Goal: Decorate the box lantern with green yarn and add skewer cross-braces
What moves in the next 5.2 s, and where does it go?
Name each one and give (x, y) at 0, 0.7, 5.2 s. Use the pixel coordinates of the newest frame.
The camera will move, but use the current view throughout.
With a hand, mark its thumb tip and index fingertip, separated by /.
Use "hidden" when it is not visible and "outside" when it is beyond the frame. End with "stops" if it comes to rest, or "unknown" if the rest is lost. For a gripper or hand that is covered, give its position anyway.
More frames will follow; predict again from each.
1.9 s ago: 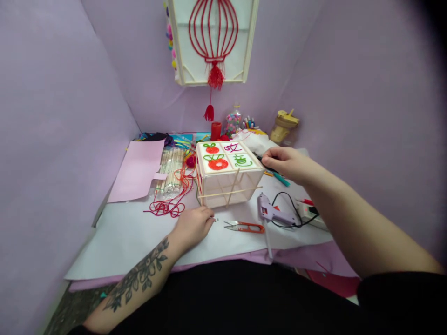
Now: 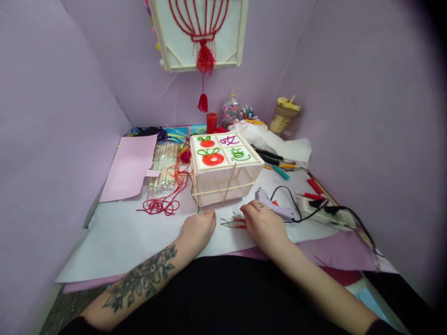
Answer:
short green yarn snippet: hidden (222, 220) (236, 152)
right hand: (247, 212)/(240, 214) (224, 220)/(225, 224) (251, 151)/(241, 156)

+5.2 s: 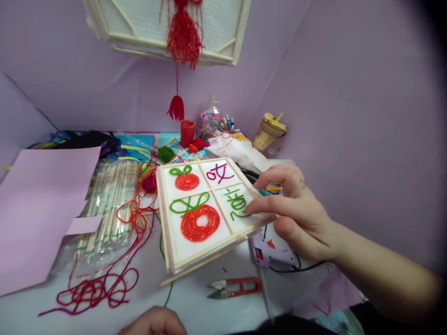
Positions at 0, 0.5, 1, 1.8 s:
short green yarn snippet: (243, 211) (253, 206) hidden hidden
right hand: (279, 224)/(248, 214) (294, 221)/(257, 211) (327, 257)/(356, 283) (324, 286)/(317, 296)

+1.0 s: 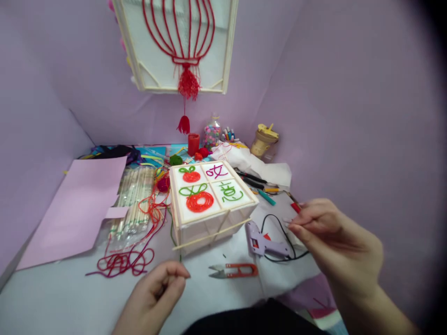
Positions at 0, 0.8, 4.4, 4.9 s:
lilac hot glue gun: (267, 244) (267, 244) (279, 168) (266, 232)
left hand: (184, 270)/(184, 275) (217, 264)/(209, 255) unknown
right hand: (292, 226)/(307, 238) (298, 255)/(297, 267) (279, 166)/(283, 190) (280, 239)/(272, 231)

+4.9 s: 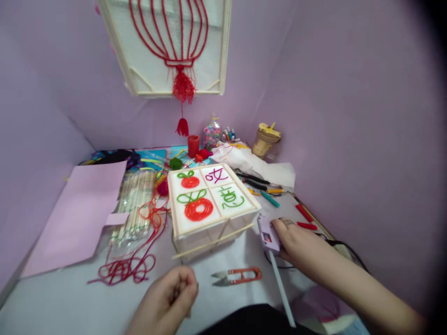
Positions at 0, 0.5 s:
lilac hot glue gun: (270, 235) (274, 258)
left hand: (202, 278)/(191, 296) (256, 306)/(240, 301)
right hand: (284, 243)/(276, 234) (274, 300)/(271, 304)

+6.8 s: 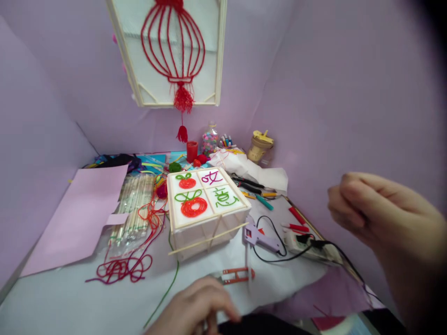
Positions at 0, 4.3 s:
right hand: (336, 180)/(357, 216) (267, 242)/(270, 239)

